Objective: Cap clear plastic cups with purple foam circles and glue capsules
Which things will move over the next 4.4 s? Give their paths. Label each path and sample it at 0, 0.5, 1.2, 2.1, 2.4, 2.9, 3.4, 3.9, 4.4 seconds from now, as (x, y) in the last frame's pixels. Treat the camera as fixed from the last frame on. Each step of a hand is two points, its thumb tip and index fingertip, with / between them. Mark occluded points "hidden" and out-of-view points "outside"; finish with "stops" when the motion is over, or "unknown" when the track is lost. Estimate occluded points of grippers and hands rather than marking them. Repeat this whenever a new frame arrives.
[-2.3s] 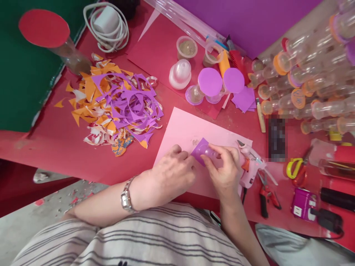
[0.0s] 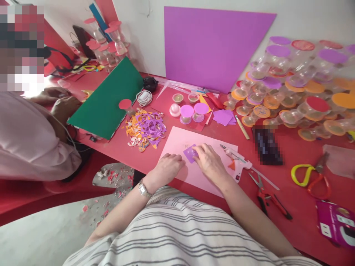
purple foam square with clear capsule: (191, 154) (192, 152) (192, 150) (191, 150) (193, 151) (195, 148) (194, 144) stops
left hand: (178, 166)/(183, 166) (179, 165)/(181, 166) (180, 163)/(181, 164) (183, 156)/(183, 158) (184, 157)/(188, 145) (185, 158)/(189, 134) (185, 148)/(193, 140) (189, 152)/(197, 142) (187, 163)/(202, 145)
right hand: (196, 155)/(190, 151) (195, 155)/(193, 150) (194, 153)/(196, 148) (191, 151)/(194, 149) (192, 152)/(194, 149) (195, 149)/(197, 146) (186, 153)/(183, 135) (190, 154)/(181, 138) (194, 153)/(184, 136)

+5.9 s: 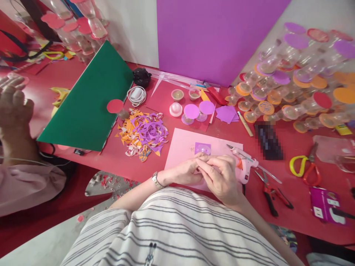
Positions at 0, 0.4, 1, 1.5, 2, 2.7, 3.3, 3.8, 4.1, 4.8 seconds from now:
left hand: (207, 176)/(211, 172) (210, 182)/(211, 178) (211, 188)/(220, 178) (211, 189)/(222, 172) (210, 182)/(217, 175) (201, 180)/(208, 185) (218, 190)/(213, 178) (218, 192)/(211, 177) (218, 193)/(212, 177) (216, 195)/(214, 179)
right hand: (202, 166)/(194, 159) (203, 168)/(198, 166) (203, 169)/(202, 170) (205, 171)/(201, 175) (207, 173)/(207, 164) (206, 161)/(204, 170) (212, 158)/(209, 163) (212, 159)/(209, 165) (213, 159)/(210, 165) (208, 160)/(204, 166)

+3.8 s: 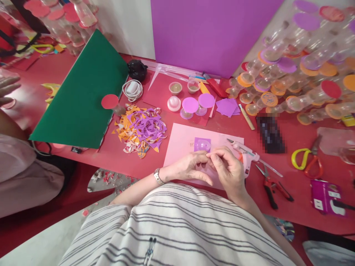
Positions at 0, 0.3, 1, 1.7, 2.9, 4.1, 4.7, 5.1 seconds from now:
left hand: (217, 188)/(211, 172) (217, 189)/(211, 173) (216, 190)/(214, 175) (199, 155)/(203, 142) (206, 156)/(208, 138) (190, 144)/(191, 137) (189, 144)/(189, 137) (187, 135)/(189, 137)
right hand: (212, 154)/(209, 160) (212, 155)/(209, 161) (207, 156)/(203, 162) (214, 151)/(212, 146) (205, 145)/(203, 145) (203, 146)/(202, 143) (203, 147)/(201, 144) (213, 152)/(212, 146)

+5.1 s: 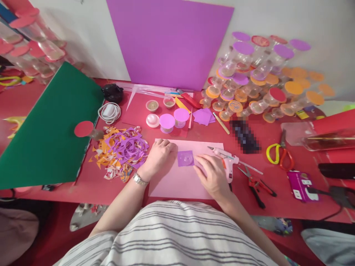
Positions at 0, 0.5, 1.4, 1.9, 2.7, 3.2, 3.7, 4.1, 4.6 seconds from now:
left hand: (171, 150)/(174, 151) (189, 144)/(194, 145) (197, 141)/(196, 143) (195, 141)/(197, 143) (198, 140)/(197, 140) (202, 141)/(200, 143) (201, 142)/(200, 143) (200, 139)/(200, 139) (139, 146)/(140, 147)
right hand: (196, 165)/(194, 159) (224, 167)/(230, 168) (233, 163)/(236, 163) (198, 153)/(196, 154) (200, 153)/(196, 153) (200, 153)/(197, 151) (201, 153)/(200, 150) (202, 154)/(201, 147) (203, 154)/(199, 151)

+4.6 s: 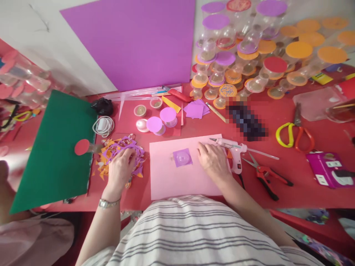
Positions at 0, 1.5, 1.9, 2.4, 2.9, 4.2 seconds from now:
left hand: (134, 154)/(136, 155) (185, 177)/(186, 164) (186, 189)/(191, 174) (182, 168)/(180, 153) (184, 166)/(185, 154) (171, 164)/(173, 149)
right hand: (200, 150)/(196, 147) (198, 171)/(195, 165) (196, 172)/(194, 167) (196, 171)/(192, 170) (196, 172)/(191, 171) (198, 170)/(192, 168)

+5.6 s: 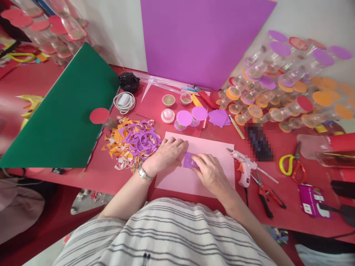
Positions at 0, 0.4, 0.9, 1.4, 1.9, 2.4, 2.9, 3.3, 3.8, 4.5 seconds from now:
left hand: (179, 165)/(187, 145) (179, 166)/(187, 145) (180, 165)/(187, 145) (180, 165)/(187, 146) (180, 165)/(187, 147) (180, 165)/(187, 148) (193, 175)/(202, 149) (190, 185)/(210, 152) (186, 185)/(199, 179) (189, 174)/(195, 156)

